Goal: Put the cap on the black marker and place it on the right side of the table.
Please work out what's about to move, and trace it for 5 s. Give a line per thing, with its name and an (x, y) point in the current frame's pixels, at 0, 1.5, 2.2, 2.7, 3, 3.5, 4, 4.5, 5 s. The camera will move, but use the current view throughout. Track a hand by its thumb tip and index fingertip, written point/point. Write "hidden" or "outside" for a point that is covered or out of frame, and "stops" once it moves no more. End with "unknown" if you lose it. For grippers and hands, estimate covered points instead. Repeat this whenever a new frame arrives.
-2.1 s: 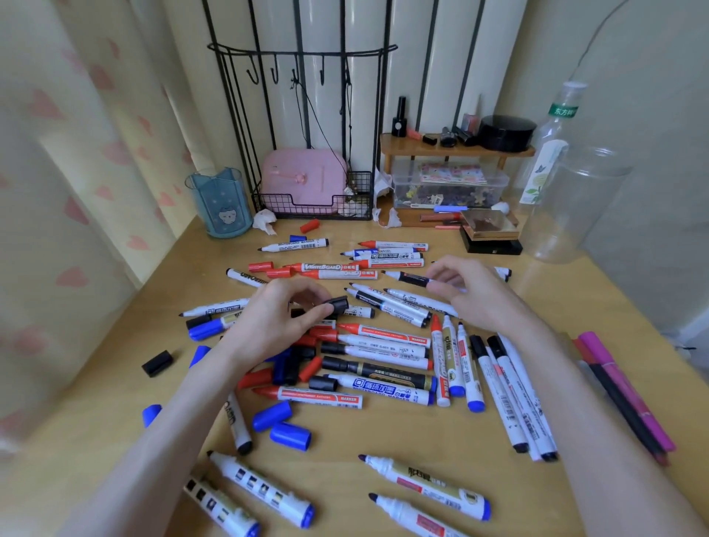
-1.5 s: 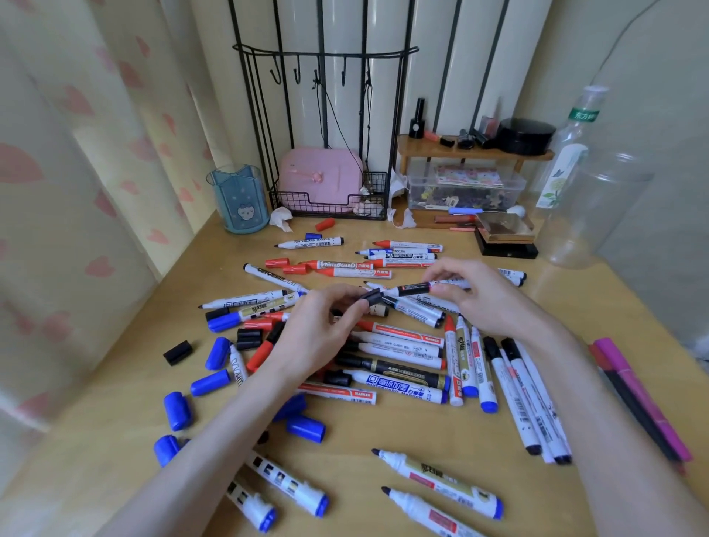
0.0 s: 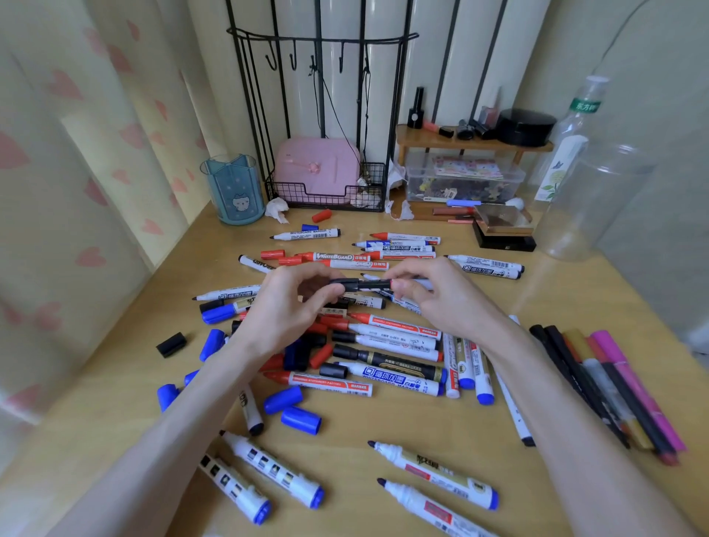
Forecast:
slim white marker with black label: (393, 286) (410, 292) (461, 312) (446, 309) (443, 296) (454, 282) (432, 281) hidden hidden
black marker cap: (346, 285) hidden (314, 338) (309, 340) (314, 338) hidden hidden hidden hidden
white marker with black end: (393, 335) (393, 335) (393, 335) (393, 335) (393, 335) (393, 335) (392, 332) (398, 313) (407, 285)
black marker cap: hidden (325, 294) (325, 294) (325, 294) (325, 294) (325, 294) (331, 293) (328, 297) (345, 289)
left hand: (338, 287)/(341, 283) (330, 334)/(330, 332) (333, 343)/(336, 335) (330, 350)/(330, 339) (335, 351)/(334, 338) (318, 290)/(322, 276) (325, 294)/(324, 286) (323, 297)/(328, 288) (339, 296)/(344, 285)
right hand: (396, 281)/(381, 278) (418, 291)/(404, 281) (473, 317)/(460, 303) (451, 311)/(442, 296) (450, 299)/(442, 284) (466, 287)/(460, 276) (403, 336)/(408, 336) (403, 317)/(409, 314) (420, 288)/(420, 280)

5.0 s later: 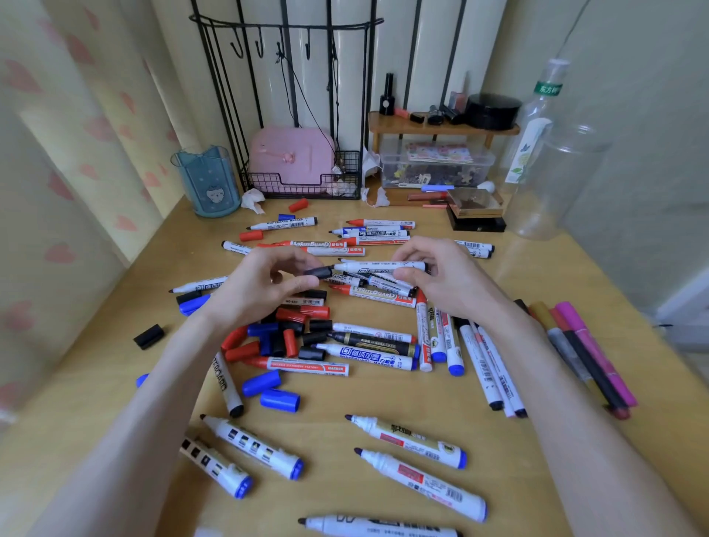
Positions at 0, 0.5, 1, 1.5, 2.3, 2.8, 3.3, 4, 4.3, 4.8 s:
black marker cap: hidden hidden hidden hidden (294, 277) (302, 272) (320, 264) (322, 271) (329, 286) (332, 301)
left hand: (315, 280)/(319, 270) (325, 274)/(330, 268) (326, 272)/(337, 271) (307, 267)/(318, 267) (276, 273)/(292, 269) (292, 274)/(304, 266) (314, 269)/(321, 257) (318, 272)/(327, 266) (324, 293)/(332, 279) (305, 284)/(318, 274)
right hand: (392, 269)/(392, 261) (386, 267)/(382, 264) (391, 270)/(380, 270) (395, 262)/(385, 262) (399, 266)/(390, 265) (388, 271)/(380, 269) (390, 261)/(382, 259) (385, 267)/(377, 265) (396, 264)/(387, 259) (391, 269)/(383, 266)

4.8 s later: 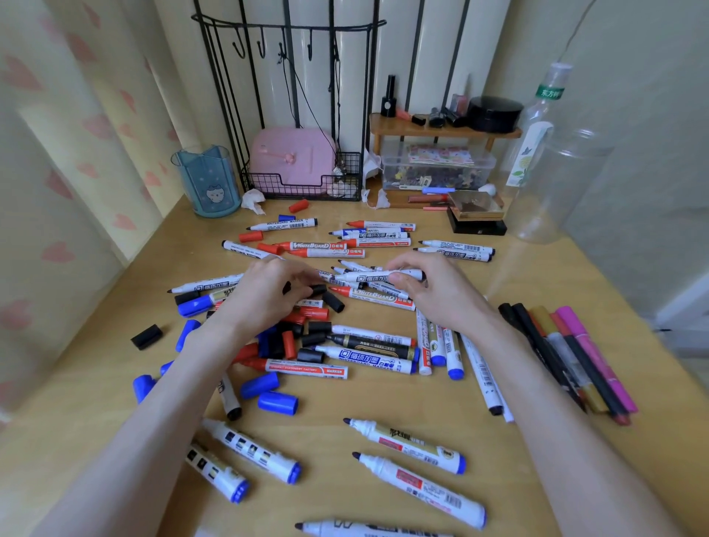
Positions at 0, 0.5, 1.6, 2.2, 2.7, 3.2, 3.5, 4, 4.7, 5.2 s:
white marker with black end: (378, 276) (378, 267) (373, 269) (366, 274) (365, 277) (365, 276) (350, 288) (343, 283) (352, 273) (329, 293)
black marker cap: (317, 290) (317, 270) (325, 267) (325, 270) (317, 269) (319, 269) (302, 292) (297, 282) (302, 275) (288, 296)
left hand: (305, 286)/(318, 276) (305, 273)/(314, 259) (323, 267)/(330, 279) (328, 266)/(330, 274) (328, 274)/(334, 263) (334, 273)/(333, 267) (282, 220)/(336, 235) (352, 287)/(347, 237) (313, 226)/(334, 234) (310, 228)/(334, 231)
right hand: (391, 272)/(383, 268) (396, 263)/(387, 261) (387, 268)/(378, 261) (370, 274)/(360, 263) (356, 278)/(350, 267) (357, 276)/(348, 263) (347, 292)/(335, 278) (341, 281)/(327, 270) (346, 279)/(333, 258) (327, 293)/(310, 275)

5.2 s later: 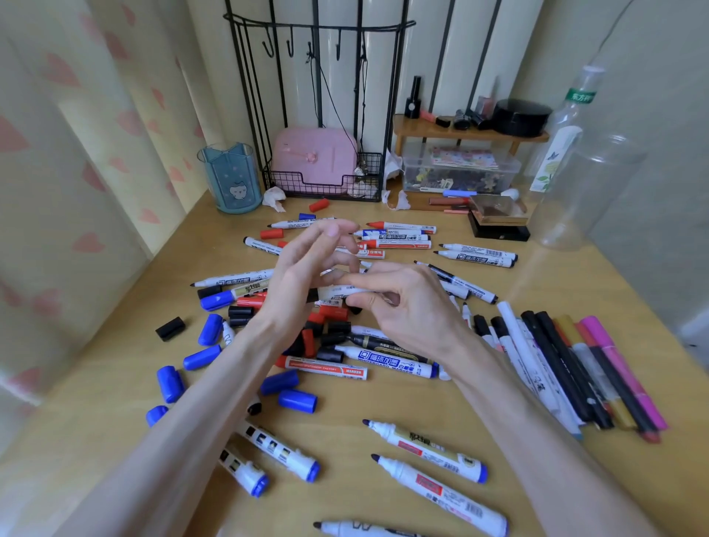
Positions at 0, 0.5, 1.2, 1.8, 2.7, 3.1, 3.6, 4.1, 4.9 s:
white marker with black end: (352, 293) (351, 297) (379, 270) (409, 267) (381, 277) (389, 279) (500, 310) (529, 338) hidden
black marker cap: (312, 295) (310, 301) (336, 261) (317, 264) (343, 272) (347, 271) (480, 289) (512, 314) hidden
left hand: (336, 228)/(359, 231) (303, 221)/(362, 241) (349, 264)/(341, 271) (320, 268)/(326, 274) (337, 272)/(340, 283) (348, 272)/(356, 276) (372, 293)/(384, 275) (324, 304)/(341, 303) (278, 298)/(291, 291)
right hand: (350, 294)/(334, 274) (354, 299)/(338, 280) (374, 270)/(363, 260) (411, 269)/(401, 252) (381, 278)/(374, 262) (382, 280)/(379, 270) (493, 300)/(499, 303) (518, 332)/(530, 327) (439, 321)/(441, 316)

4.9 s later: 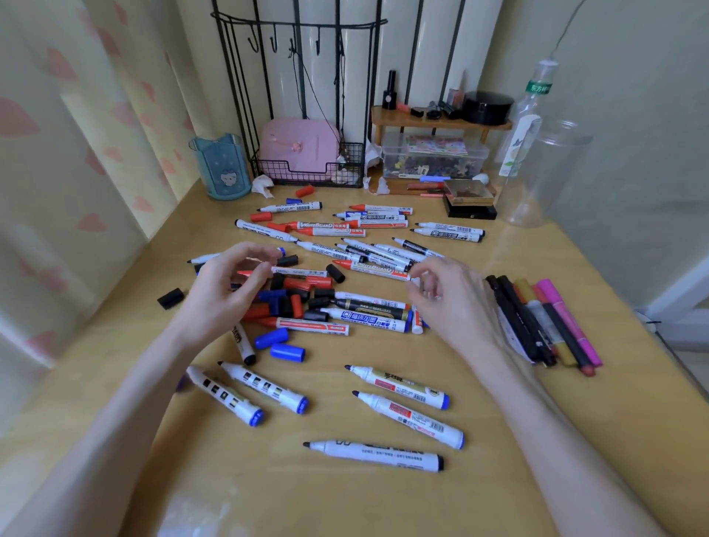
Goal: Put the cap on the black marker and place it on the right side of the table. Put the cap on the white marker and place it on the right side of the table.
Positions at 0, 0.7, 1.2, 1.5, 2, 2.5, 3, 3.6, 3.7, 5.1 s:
thick whiteboard marker with black tip: (374, 454) (374, 454) (374, 454) (368, 443) (374, 274) (380, 294) (375, 296) (370, 298) (369, 297) (506, 305)
dark grey marker cap: (316, 317) (316, 317) (316, 317) (316, 317) (317, 314) (316, 304) (324, 296) (330, 294) (329, 292) (496, 281)
left hand: (267, 264)/(279, 258) (267, 270)/(277, 265) (269, 273)/(280, 268) (267, 278)/(276, 271) (320, 318)/(316, 307) (319, 312)/(319, 297) (327, 303)/(332, 291) (330, 296)/(338, 280) (330, 294)/(339, 280) (369, 298)/(385, 283)
right hand: (410, 282)/(412, 278) (369, 352)/(376, 349) (353, 480)/(361, 433) (348, 447)/(355, 426) (379, 277)/(380, 283) (373, 293)/(373, 287) (368, 300)/(367, 287) (375, 300)/(371, 284) (375, 299)/(371, 284) (491, 290)/(505, 280)

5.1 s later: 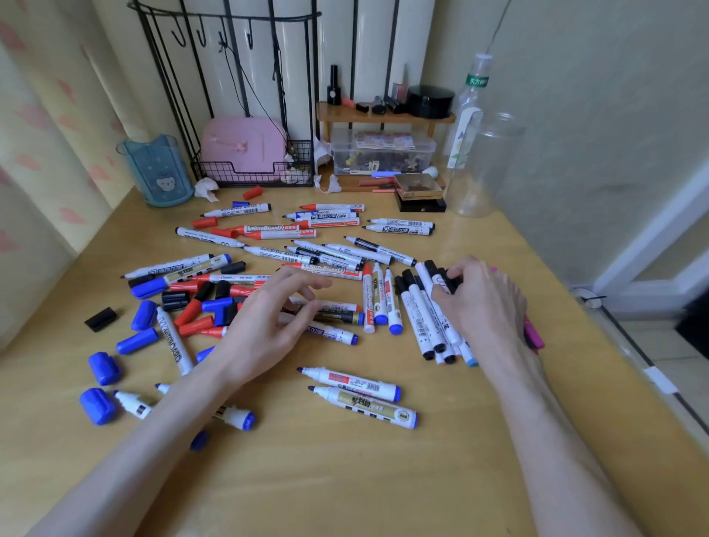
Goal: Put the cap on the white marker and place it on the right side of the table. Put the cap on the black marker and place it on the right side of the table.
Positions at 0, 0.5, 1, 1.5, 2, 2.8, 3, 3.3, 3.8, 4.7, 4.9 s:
dark grey marker cap: (442, 273) (434, 272) (425, 270) (425, 270) (425, 270) (425, 270) (425, 270) (425, 270) (425, 270) hidden hidden
white marker with black label: hidden hidden (308, 254) (319, 248) (334, 266) (313, 285) (307, 286) (308, 289) (323, 306) (416, 287) hidden
black marker cap: hidden hidden (270, 298) (270, 298) (254, 290) (265, 289) (264, 290) (270, 291) (278, 290) (407, 277) hidden
left hand: (316, 301)/(331, 285) (261, 279)/(274, 264) (213, 276)/(222, 258) (258, 311)/(259, 296) (246, 293)/(242, 282) (264, 292)/(275, 277) (265, 292)/(271, 278) (268, 295)/(275, 280) (282, 297)/(291, 281) (274, 295)/(279, 265) (238, 287)/(240, 259)
right hand: (439, 282)/(452, 271) (354, 263)/(359, 255) (326, 254)/(330, 260) (330, 254)/(337, 251) (346, 274)/(348, 270) (337, 292)/(327, 279) (335, 292)/(321, 275) (352, 295)/(322, 273) (308, 309)/(315, 301) (389, 272)/(402, 264) (349, 279)/(355, 267)

